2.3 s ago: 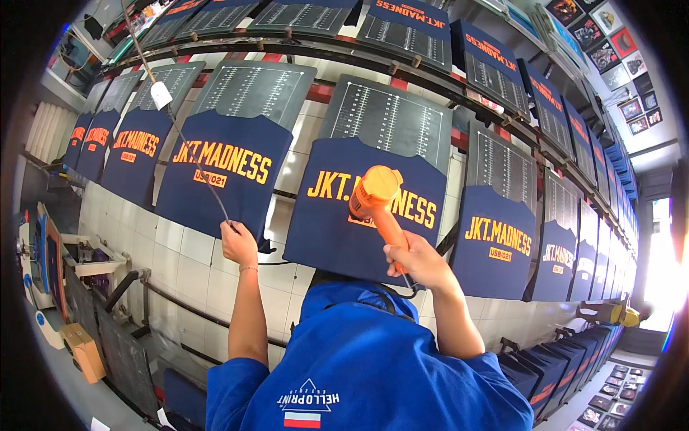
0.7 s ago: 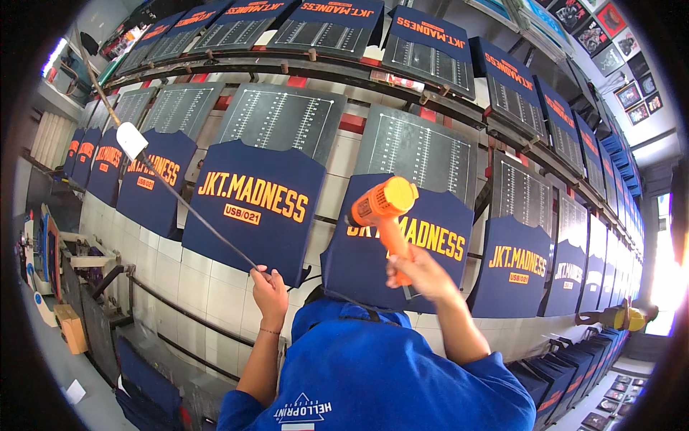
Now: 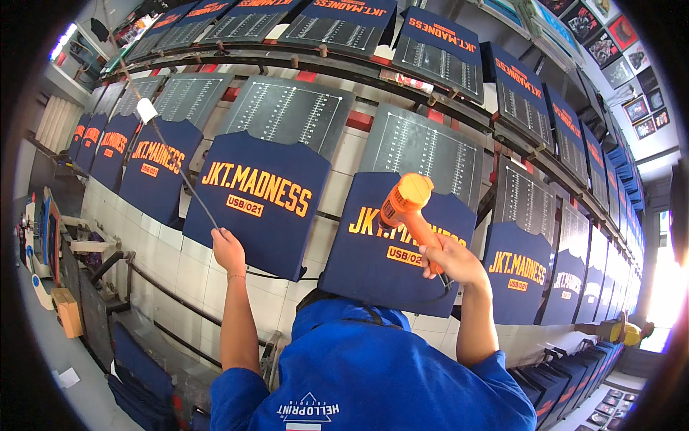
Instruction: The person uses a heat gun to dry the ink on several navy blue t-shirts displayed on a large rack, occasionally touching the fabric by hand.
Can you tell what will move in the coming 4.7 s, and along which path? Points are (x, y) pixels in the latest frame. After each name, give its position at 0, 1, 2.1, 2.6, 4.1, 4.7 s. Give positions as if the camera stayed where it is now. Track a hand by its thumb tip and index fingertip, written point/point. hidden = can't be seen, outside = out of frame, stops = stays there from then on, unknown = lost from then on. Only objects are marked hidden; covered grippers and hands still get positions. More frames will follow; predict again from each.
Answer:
orange heat gun: (407, 207) (382, 202) (382, 218) (390, 202) (405, 214) (410, 223)
right hand: (421, 247)/(420, 250) (394, 243)/(395, 245) (396, 261)/(398, 263) (398, 246)/(400, 248) (412, 258)/(413, 261) (417, 268)/(418, 269)

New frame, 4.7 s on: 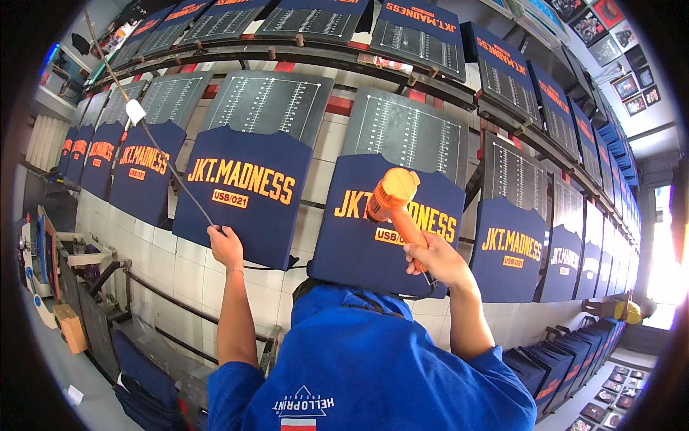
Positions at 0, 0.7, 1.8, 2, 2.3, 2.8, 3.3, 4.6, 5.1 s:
orange heat gun: (394, 200) (396, 205) (412, 187) (414, 196) (419, 189) (420, 196) (424, 210) (432, 215) (439, 216)
right hand: (404, 247)/(406, 248) (409, 251)/(408, 252) (413, 231)/(414, 236) (417, 242)/(419, 247) (418, 232)/(419, 235) (422, 242)/(422, 245) (423, 257)/(424, 260) (432, 262)/(429, 260) (436, 260)/(435, 262)

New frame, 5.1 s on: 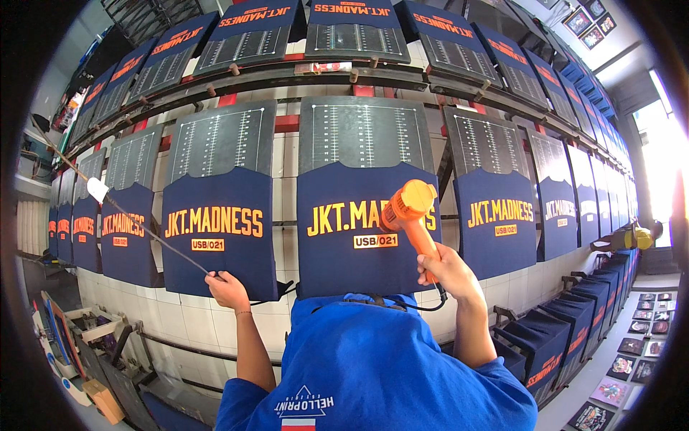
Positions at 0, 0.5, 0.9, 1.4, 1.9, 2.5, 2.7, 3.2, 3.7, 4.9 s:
orange heat gun: (410, 211) (413, 187) (415, 191) (419, 212) (421, 189) (430, 213) (429, 199) (441, 192) (428, 186) (445, 213)
black power cord with white plug: (175, 250) (175, 249) (176, 249) (186, 250) stops
left hand: (219, 273)/(214, 274) (218, 272)/(215, 273) (218, 271)/(213, 273) (235, 271)/(227, 273) stops
right hand: (418, 257)/(419, 258) (416, 229)/(415, 230) (421, 235)/(420, 236) (432, 255)/(431, 255) (431, 231)/(432, 233) (443, 256)/(442, 255) (441, 242)/(439, 243) (449, 233)/(447, 234) (436, 230)/(434, 231) (455, 257)/(453, 256)

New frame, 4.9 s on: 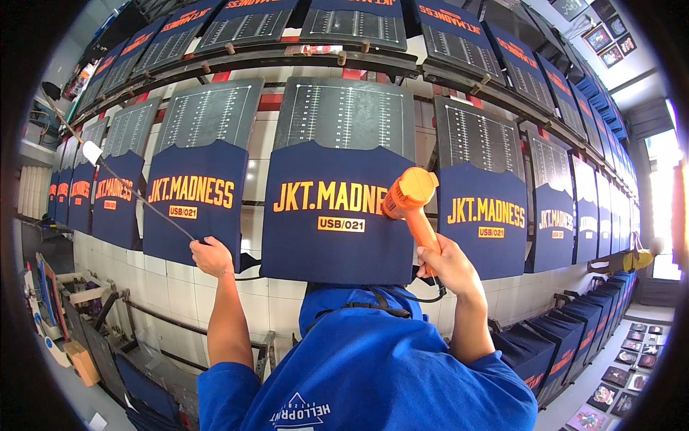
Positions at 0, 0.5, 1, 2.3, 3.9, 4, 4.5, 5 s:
orange heat gun: (411, 199) (423, 197) (419, 176) (432, 189) (386, 223) (385, 223) (373, 224) (359, 225)
black power cord with white plug: (165, 218) (165, 217) (164, 217) (161, 217) (153, 210) (153, 210) (158, 207) (157, 206)
right hand: (418, 249)/(417, 249) (426, 245)/(426, 246) (421, 222)/(419, 224) (434, 236)/(432, 238) (382, 273)/(383, 271) (382, 274)/(383, 272) (365, 275)/(368, 273) (354, 278)/(357, 276)

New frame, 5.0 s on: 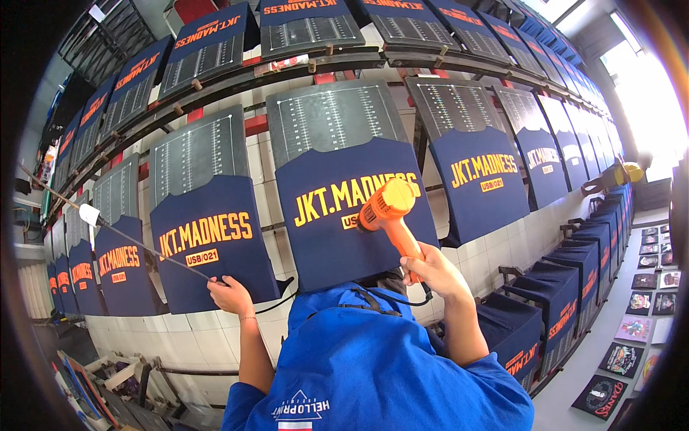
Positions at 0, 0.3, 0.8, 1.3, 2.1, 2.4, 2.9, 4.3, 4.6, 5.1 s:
orange heat gun: (389, 210) (387, 207) (376, 211) (365, 212) (376, 202) (384, 201) (364, 211) (501, 204) (545, 194) (541, 166)
black power cord with white plug: (172, 260) (172, 260) (172, 258) (173, 261) (173, 259) (174, 260) (173, 261) (181, 280) (345, 268) (461, 196)
left hand: (222, 277)/(215, 279) (222, 277)/(215, 279) (224, 277)/(217, 278) (224, 277)/(217, 278) (223, 277)/(217, 279) (224, 277)/(216, 278) (224, 277)/(216, 278) (224, 278)/(221, 285) (382, 255)/(369, 259) (503, 235)/(493, 232)
right hand: (401, 259)/(401, 257) (395, 257)/(395, 254) (386, 264)/(386, 259) (377, 263)/(379, 260) (385, 252)/(385, 250) (384, 252)/(384, 249) (376, 263)/(377, 259) (505, 248)/(496, 233) (549, 231)/(544, 224) (553, 199)/(542, 179)

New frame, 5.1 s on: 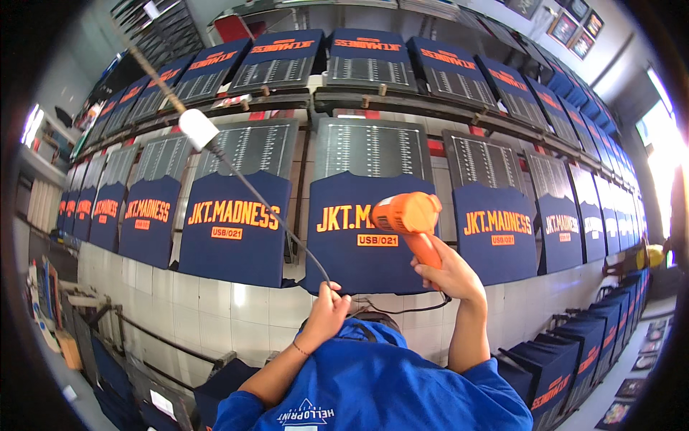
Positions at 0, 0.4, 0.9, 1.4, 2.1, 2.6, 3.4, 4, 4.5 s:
orange heat gun: (409, 219) (340, 194) (335, 184) (333, 184) (331, 201) (331, 205) (338, 181) (343, 204) (352, 182)
black power cord with white plug: (291, 234) (218, 240) (190, 245) (203, 213) (196, 235) stops
left hand: (346, 296)/(336, 289) (242, 267)/(250, 273) (213, 270)/(210, 274) (215, 241)/(217, 244) (219, 264)/(212, 260) (222, 260)/(211, 266) stops
right hand: (418, 270)/(415, 239) (360, 227)/(359, 220) (348, 218)/(351, 215) (346, 214)/(347, 210) (346, 233)/(347, 227) (346, 239)/(347, 232) (349, 215)/(350, 210) (359, 239)/(358, 230) (360, 217)/(362, 209)

